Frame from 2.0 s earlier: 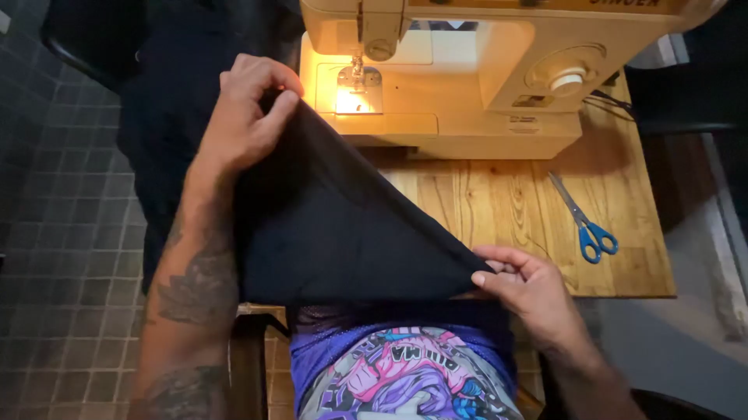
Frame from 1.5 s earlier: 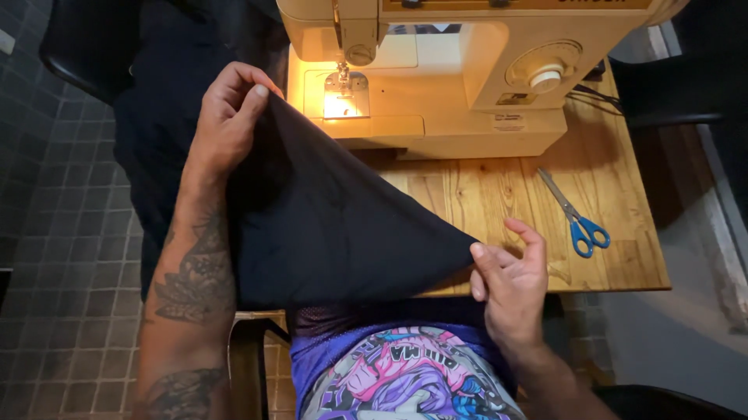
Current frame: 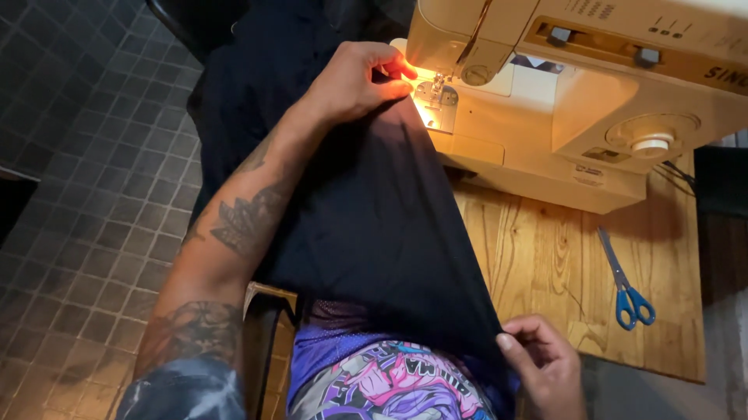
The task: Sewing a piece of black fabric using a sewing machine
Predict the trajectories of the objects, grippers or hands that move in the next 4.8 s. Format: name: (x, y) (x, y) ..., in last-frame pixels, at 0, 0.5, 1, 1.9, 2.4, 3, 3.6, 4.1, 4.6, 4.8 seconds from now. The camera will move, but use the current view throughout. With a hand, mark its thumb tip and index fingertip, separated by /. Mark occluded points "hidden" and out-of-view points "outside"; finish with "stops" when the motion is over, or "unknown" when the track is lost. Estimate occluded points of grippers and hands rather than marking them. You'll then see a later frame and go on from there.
black fabric garment: (351, 198) (346, 194) (338, 187) (316, 194) (265, 149) (332, 191) (353, 203) (349, 200) (340, 203) (336, 197)
left hand: (408, 85)/(410, 78) (395, 91)/(397, 85) (386, 97)/(384, 93) (361, 42)/(363, 51) (320, 38)/(329, 46) (384, 97)/(379, 97) (359, 122)/(366, 113) (355, 111)/(365, 112) (351, 113)/(354, 115) (346, 87)/(348, 91)
right hand: (502, 339)/(504, 334) (501, 329)/(506, 323) (500, 318)/(502, 314) (423, 377)/(415, 355) (328, 367)/(329, 361) (544, 350)/(536, 340) (596, 343)/(595, 343) (603, 360)/(604, 353) (603, 359)/(603, 354) (597, 358)/(597, 353)

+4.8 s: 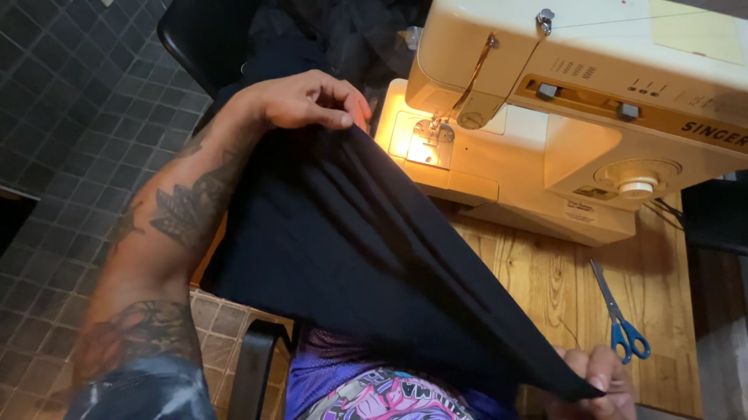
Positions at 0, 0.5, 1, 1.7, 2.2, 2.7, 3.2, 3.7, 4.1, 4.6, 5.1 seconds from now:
black fabric garment: (339, 233) (349, 210) (372, 225) (377, 246) (378, 231) (373, 221) (373, 205) (368, 193) (386, 205) (367, 186) (384, 180)
left hand: (350, 127)/(351, 131) (366, 65)/(369, 70) (420, 133)/(414, 124) (432, 132)/(416, 139) (441, 153)/(434, 129) (447, 149)/(429, 138) (443, 150)/(449, 122) (438, 155)/(446, 109) (411, 131)/(390, 93) (368, 95)/(374, 83) (413, 46)/(400, 41)
right hand: (595, 400)/(595, 394) (505, 395)/(507, 388) outside (473, 407)/(474, 403) (453, 396)/(451, 395) (434, 368)/(434, 373) (469, 233)/(474, 244) (474, 156)/(451, 157) (478, 147)/(442, 142) (472, 155)/(438, 144) (484, 155)/(446, 144)

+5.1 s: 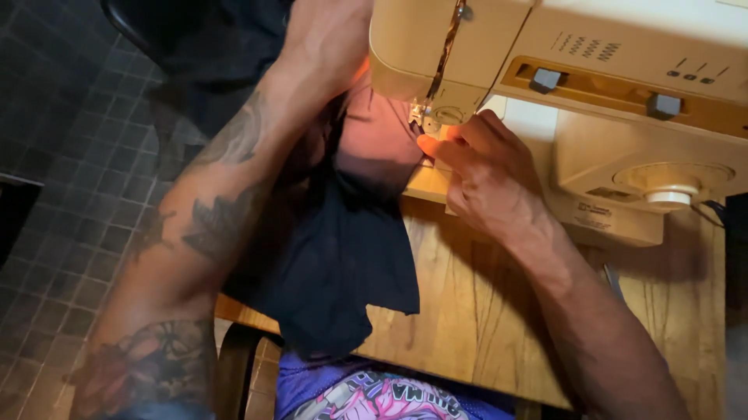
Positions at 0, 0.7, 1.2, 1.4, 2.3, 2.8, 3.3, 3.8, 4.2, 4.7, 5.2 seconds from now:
black fabric garment: (327, 204) (324, 226) (327, 225) (325, 226) (322, 232) (320, 226) stops
left hand: (384, 12)/(363, 8) (369, 133)/(403, 116) (408, 134)/(403, 102) (401, 136)/(410, 99) (370, 121)/(348, 107) (403, 108)/(387, 103) (365, 127)/(349, 124) (384, 131)/(381, 133) (395, 116)/(364, 128) (388, 111)/(393, 116) (398, 99)/(360, 111)
right hand: (469, 155)/(420, 144) (462, 151)/(412, 133) (472, 156)/(417, 132) (471, 159)/(415, 132) (431, 107)/(433, 93) (430, 120)/(459, 145) (437, 158)/(429, 159) (455, 161)/(454, 158) (431, 122)/(460, 134) (437, 113)/(455, 82) (465, 124)/(481, 98)

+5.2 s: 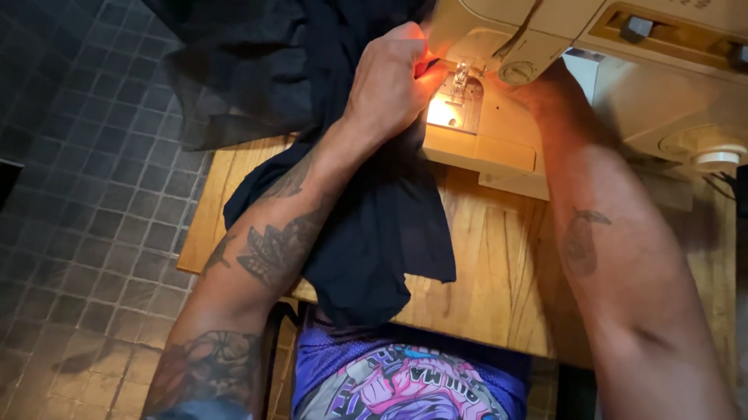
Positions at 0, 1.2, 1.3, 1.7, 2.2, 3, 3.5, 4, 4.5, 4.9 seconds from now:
black fabric garment: (368, 192) (368, 192) (368, 192) (368, 192) (368, 192) (356, 176) (348, 184) (358, 184) (366, 183) (357, 192)
left hand: (445, 67)/(408, 78) (438, 77)/(443, 75) (437, 85)/(446, 82) (437, 90)/(424, 96) (445, 104)/(421, 74) (415, 68)/(423, 48) (429, 58)/(410, 41) (422, 44)/(403, 29) (434, 15)/(419, 26) (387, 86)/(374, 89)
right hand: (499, 97)/(515, 72) (478, 107)/(477, 104) (477, 91)/(496, 83) (490, 60)/(465, 48) (506, 54)/(498, 46) (534, 75)/(543, 91) (427, 201)/(441, 190) (423, 248)/(431, 248) (434, 273)/(444, 274) (427, 283)/(439, 281)

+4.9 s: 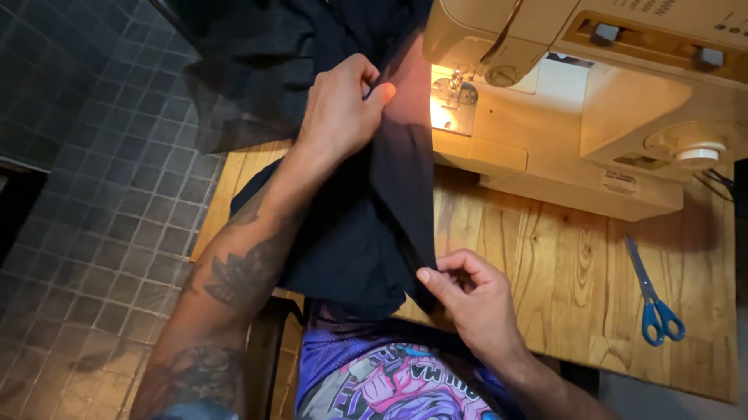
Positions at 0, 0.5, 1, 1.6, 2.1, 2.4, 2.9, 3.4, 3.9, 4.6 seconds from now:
black fabric garment: (356, 187) (360, 198) (363, 201) (364, 192) (369, 185) (371, 186) (374, 186) (374, 182) (375, 175) (365, 170)
left hand: (385, 88)/(374, 91) (396, 113)/(427, 106) (431, 114)/(428, 98) (429, 53)/(409, 35) (443, 59)/(430, 58) (437, 76)/(410, 69) (432, 94)/(435, 90) (443, 94)/(444, 81) (450, 106)/(440, 70) (448, 107)/(439, 62)
right hand: (423, 274)/(434, 273) (414, 297)/(423, 287) (412, 321)/(431, 328) (413, 334)/(434, 342) (420, 351)/(443, 360) (423, 350)/(444, 359) (425, 346)/(447, 355) (418, 339)/(439, 346) (412, 330)/(431, 336) (475, 130)/(449, 111)

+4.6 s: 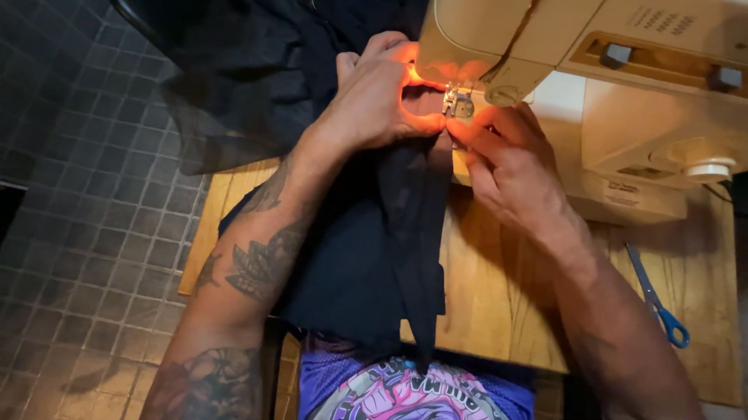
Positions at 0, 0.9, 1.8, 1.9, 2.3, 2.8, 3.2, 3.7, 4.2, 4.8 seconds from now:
black fabric garment: (362, 198) (365, 200) (362, 200) (364, 199) (364, 198) (363, 200) (361, 225) (351, 201) (353, 210) (347, 222)
left hand: (446, 123)/(434, 75) (451, 133)/(444, 77) (444, 134)/(439, 79) (448, 136)/(448, 74) (447, 135)/(441, 77) (447, 135)/(444, 80) (430, 147)/(420, 97) (297, 238)/(277, 240) (276, 254)/(264, 262) (408, 389)/(417, 375)
right hand: (476, 148)/(448, 130) (488, 154)/(457, 128) (548, 77)/(551, 74) (548, 36)/(549, 1) (520, 32)/(518, 7) (508, 53)/(517, 48) (458, 229)/(461, 216) (433, 257)/(440, 253) (440, 276)/(442, 258) (451, 336)/(453, 304)

